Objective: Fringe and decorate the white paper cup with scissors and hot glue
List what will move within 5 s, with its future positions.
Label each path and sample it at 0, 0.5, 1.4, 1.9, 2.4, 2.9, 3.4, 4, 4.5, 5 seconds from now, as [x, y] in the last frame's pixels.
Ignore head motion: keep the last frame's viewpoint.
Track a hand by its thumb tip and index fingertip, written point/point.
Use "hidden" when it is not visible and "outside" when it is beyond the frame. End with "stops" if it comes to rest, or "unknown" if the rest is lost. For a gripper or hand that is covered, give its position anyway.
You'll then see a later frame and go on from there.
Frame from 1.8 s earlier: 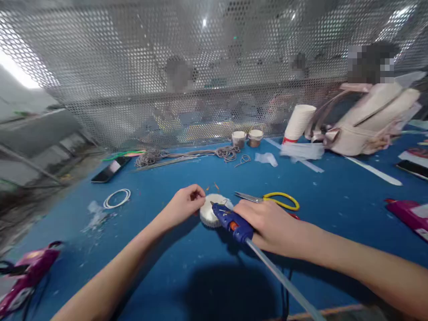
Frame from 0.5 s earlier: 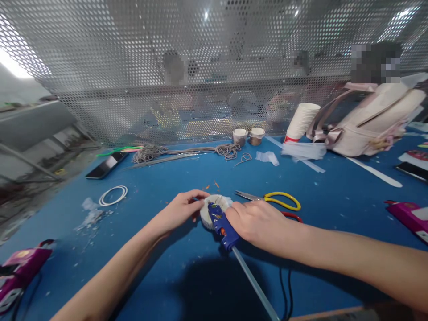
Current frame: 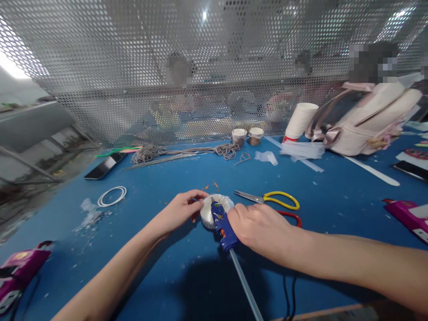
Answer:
white ribbon-covered paper cup: [213, 211] [213, 210] [213, 211] [220, 211] [219, 215] [219, 216] [220, 215] stops
blue hot glue gun: [224, 227] [221, 230] [222, 230] [232, 239] [248, 228] [251, 219] [251, 219] [251, 217] [249, 216] [253, 211]
left hand: [209, 203]/[210, 202] [209, 204]/[211, 204] [209, 204]/[212, 202] [210, 201]/[212, 204] [208, 203]/[209, 204] [204, 208]/[210, 202] [217, 199]/[216, 202] [215, 203]/[211, 204] [209, 203]/[211, 197] [196, 182]/[195, 186]
right hand: [244, 216]/[240, 224] [241, 217]/[236, 224] [245, 219]/[239, 227] [258, 229]/[246, 236] [262, 222]/[255, 225] [261, 217]/[255, 216] [261, 219]/[257, 216] [261, 220]/[258, 216] [260, 218]/[257, 214] [262, 213]/[258, 210]

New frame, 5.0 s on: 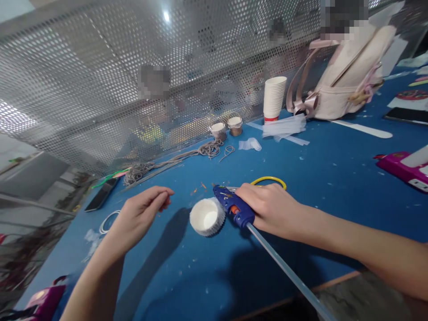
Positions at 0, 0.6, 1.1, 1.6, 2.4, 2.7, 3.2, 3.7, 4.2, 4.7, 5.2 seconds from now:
white ribbon-covered paper cup: [207, 217] [207, 217] [207, 217] [202, 224] [201, 223] [201, 223] [202, 224] [202, 224] [217, 214] [220, 219] [218, 214]
blue hot glue gun: [235, 207] [239, 197] [233, 214] [221, 234] [217, 239] [217, 238] [216, 240] [220, 242] [236, 240] [244, 192] [246, 199]
left hand: [168, 194]/[174, 198] [186, 202]/[187, 205] [183, 219]/[195, 218] [192, 216]/[191, 216] [192, 218]/[193, 217] [191, 216]/[193, 216] [191, 217]/[192, 217] [193, 216]/[194, 217] [194, 218]/[202, 219] [193, 223]/[206, 216] [200, 223]/[205, 223]
right hand: [243, 207]/[240, 204] [238, 206]/[239, 206] [234, 219]/[231, 218] [232, 222]/[231, 222] [229, 218]/[228, 226] [228, 218]/[229, 227] [228, 218]/[229, 228] [234, 220]/[234, 229] [242, 227]/[243, 230] [239, 200]/[238, 199] [243, 206]/[238, 202]

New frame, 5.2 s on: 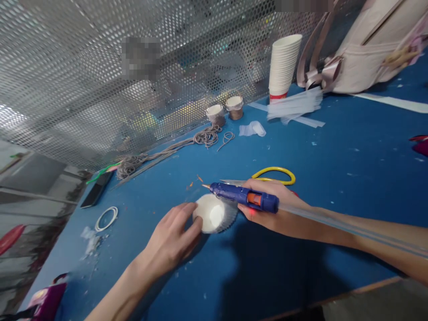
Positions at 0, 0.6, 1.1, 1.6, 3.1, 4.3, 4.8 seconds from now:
white ribbon-covered paper cup: [215, 213] [210, 205] [206, 199] [205, 203] [208, 201] [207, 204] [204, 203]
blue hot glue gun: [247, 197] [246, 192] [248, 184] [249, 185] [234, 171] [214, 172] [215, 174]
left hand: [194, 224]/[201, 223] [202, 222]/[204, 224] [201, 217]/[215, 213] [202, 218]/[208, 200] [183, 210]/[203, 198] [196, 191]/[200, 193] [198, 195]/[196, 182]
right hand: [243, 206]/[237, 201] [242, 204]/[238, 200] [243, 196]/[247, 195] [243, 197]/[247, 197] [221, 186]/[229, 193] [206, 187]/[211, 189] [203, 186]/[215, 192]

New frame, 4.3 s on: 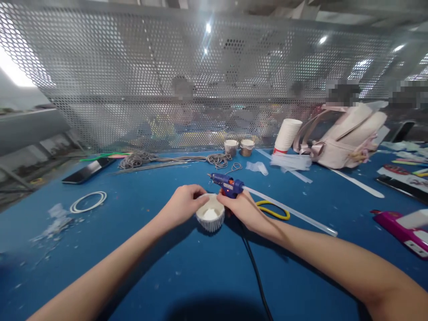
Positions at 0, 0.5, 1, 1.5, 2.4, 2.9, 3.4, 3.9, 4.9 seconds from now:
white ribbon-covered paper cup: [211, 214] [209, 212] [211, 214] [211, 213] [134, 190] [107, 202] [115, 212] [133, 220] [144, 235]
blue hot glue gun: [228, 185] [230, 185] [233, 181] [250, 185] [201, 189] [193, 174] [186, 173] [186, 185] [185, 181]
left hand: [207, 197]/[207, 202] [209, 200]/[206, 190] [205, 201]/[205, 201] [199, 207]/[199, 189] [150, 194]/[124, 171] [111, 198]/[103, 185] [115, 214]/[107, 192] [137, 242]/[118, 202] [99, 250]/[127, 227]
right hand: [217, 197]/[220, 200] [218, 193]/[224, 203] [221, 191]/[223, 197] [236, 193]/[238, 198] [200, 208]/[202, 202] [184, 177]/[181, 186] [172, 179]/[176, 175] [193, 199]/[194, 191] [146, 217]/[143, 220]

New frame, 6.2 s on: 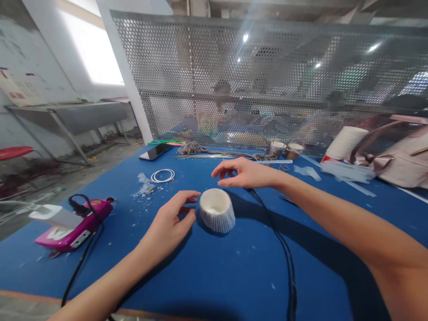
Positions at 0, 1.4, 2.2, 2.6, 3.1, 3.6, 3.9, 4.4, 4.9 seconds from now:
white ribbon-covered paper cup: [217, 210] [217, 210] [217, 210] [218, 212] [225, 194] [227, 195] [227, 195] [225, 194] [212, 188]
scissors with red and yellow handles: [335, 216] [335, 216] [335, 216] [335, 216] [335, 216] [322, 215] [318, 214] [318, 217] [318, 218]
left hand: [196, 209]/[202, 199] [196, 215]/[196, 200] [167, 191]/[167, 203] [166, 196]/[167, 185] [167, 200]/[171, 189] [173, 202]/[179, 200] [179, 203]/[177, 210] [229, 202]/[227, 194] [205, 184]/[199, 187]
right hand: [219, 186]/[212, 181] [250, 212]/[241, 196] [244, 201]/[240, 190] [237, 222]/[225, 209] [231, 189]/[225, 179] [318, 210]/[307, 210] [330, 219]/[315, 215] [328, 224]/[315, 217] [325, 229]/[315, 209]

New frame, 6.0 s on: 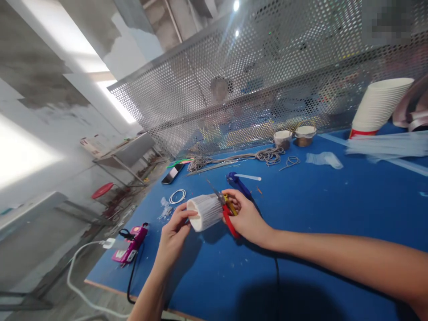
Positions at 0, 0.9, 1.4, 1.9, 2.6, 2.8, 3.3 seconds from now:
white ribbon-covered paper cup: [205, 212] [203, 228] [210, 218] [203, 220] [207, 224] [211, 225] [214, 228]
scissors with red and yellow handles: [226, 208] [223, 228] [221, 218] [229, 219] [243, 233] [239, 232] [240, 236]
left hand: [192, 224]/[195, 218] [194, 238]/[198, 228] [202, 224]/[207, 222] [199, 214]/[201, 216] [203, 219]/[206, 217] [208, 220]/[211, 219] [211, 222]/[214, 222]
right hand: [220, 217]/[221, 195] [214, 243]/[214, 213] [217, 230]/[220, 207] [232, 225]/[233, 206] [250, 246]/[254, 237] [246, 247]/[252, 236] [247, 254]/[252, 236]

